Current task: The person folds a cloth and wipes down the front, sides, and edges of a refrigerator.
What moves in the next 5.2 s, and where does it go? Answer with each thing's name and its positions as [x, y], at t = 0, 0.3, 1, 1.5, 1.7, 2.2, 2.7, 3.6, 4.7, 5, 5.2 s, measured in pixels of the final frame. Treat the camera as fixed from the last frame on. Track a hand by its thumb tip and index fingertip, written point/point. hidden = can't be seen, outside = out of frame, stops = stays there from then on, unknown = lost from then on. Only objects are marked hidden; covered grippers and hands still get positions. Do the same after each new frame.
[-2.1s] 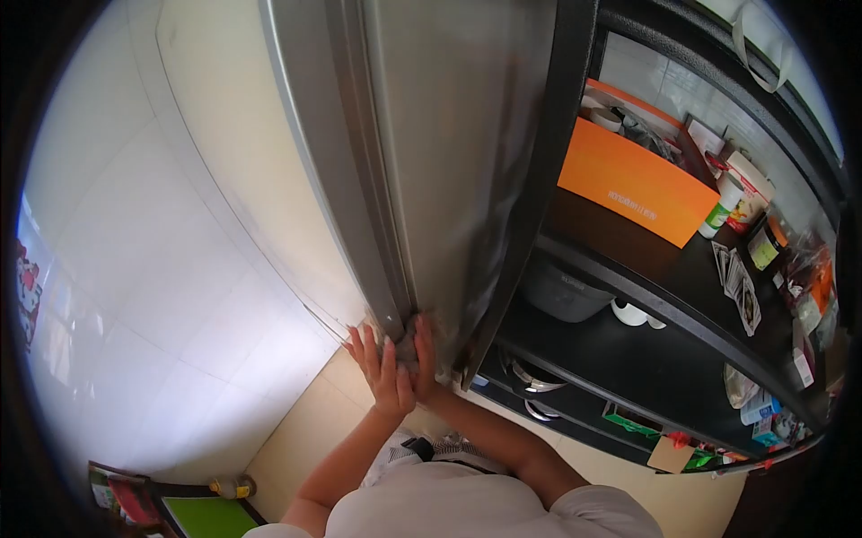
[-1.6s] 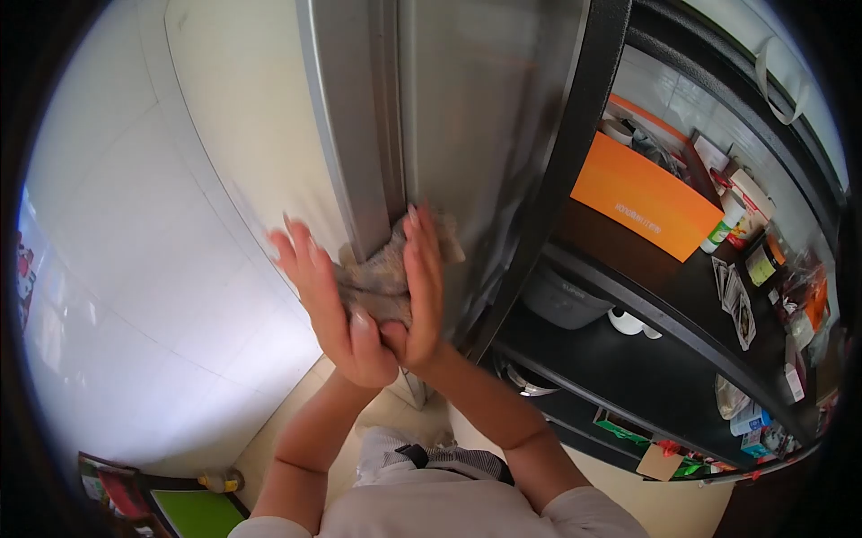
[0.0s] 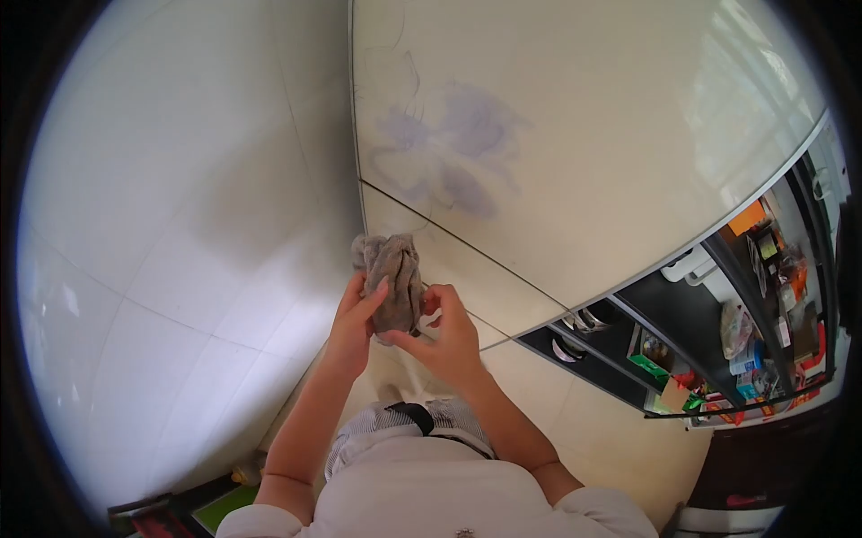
gray patterned cloth: [393, 281] [387, 317] [417, 313] [430, 325] [436, 322] [453, 321] [695, 297] [718, 235] [616, 288] [722, 228] [654, 274]
left hand: [375, 282]/[385, 269] [364, 302]/[376, 288] [378, 314]/[365, 278] [390, 341]/[393, 307] [390, 317]/[391, 291] [475, 291]/[479, 263] [614, 286]/[635, 257] [691, 270]/[713, 237] [598, 315]/[599, 295] [714, 263]/[706, 229] [629, 305]/[636, 295]
right hand: [392, 333]/[428, 302] [386, 319]/[393, 317] [464, 290]/[468, 304] [474, 302]/[486, 274] [482, 303]/[492, 283] [419, 361]/[517, 289] [687, 290]/[734, 329] [716, 248]/[742, 217] [616, 301]/[643, 269] [722, 251]/[744, 215] [662, 288]/[688, 261]

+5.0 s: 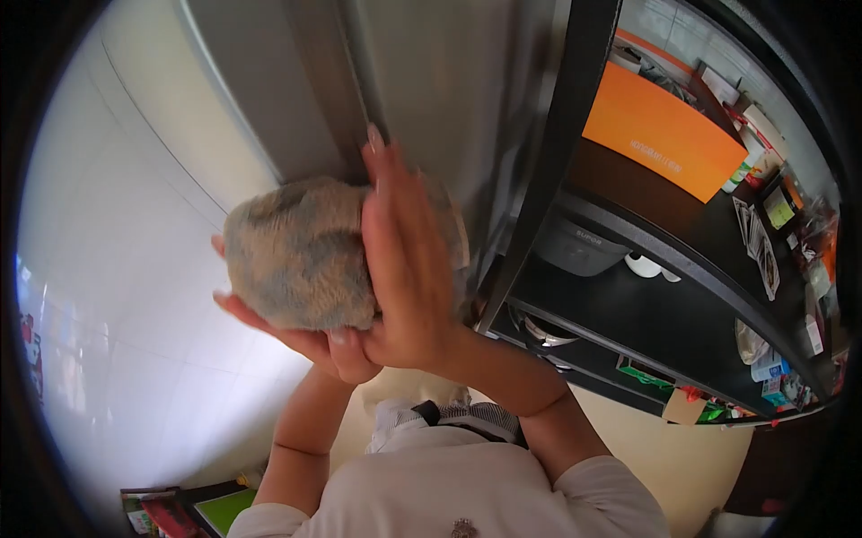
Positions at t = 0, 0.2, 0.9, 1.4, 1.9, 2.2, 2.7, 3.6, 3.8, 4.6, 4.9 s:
gray patterned cloth: [319, 253] [387, 322] [336, 275] [402, 335] [394, 335] [397, 337] [378, 317] [309, 294] [277, 269] [180, 167] [314, 279]
left hand: [331, 331]/[207, 288] [399, 357]/[330, 354] [351, 334]/[237, 292] [414, 356]/[375, 321] [404, 354]/[390, 311] [410, 354]/[378, 316] [393, 340]/[340, 297] [304, 307]/[304, 278] [255, 279]/[263, 270] [206, 261]/[185, 194] [314, 334]/[305, 284]
right hand: [327, 306]/[357, 195] [394, 346]/[426, 301] [347, 309]/[373, 205] [398, 342]/[428, 301] [397, 349]/[425, 320] [399, 348]/[422, 312] [377, 340]/[414, 291] [290, 298]/[287, 286] [253, 277]/[237, 258] [178, 176]/[120, 170] [300, 290]/[279, 284]

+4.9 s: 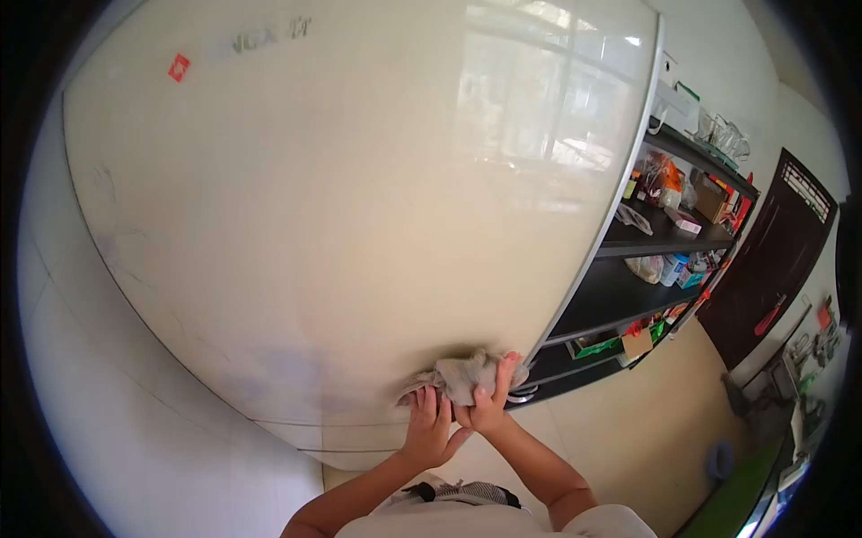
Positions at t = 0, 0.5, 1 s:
gray patterned cloth: [462, 378] [542, 38] [577, 196]
left hand: [468, 426]/[446, 392] [531, 188]/[563, 95] [542, 314]/[559, 246]
right hand: [452, 395]/[466, 386] [579, 35]/outside [586, 196]/[643, 114]

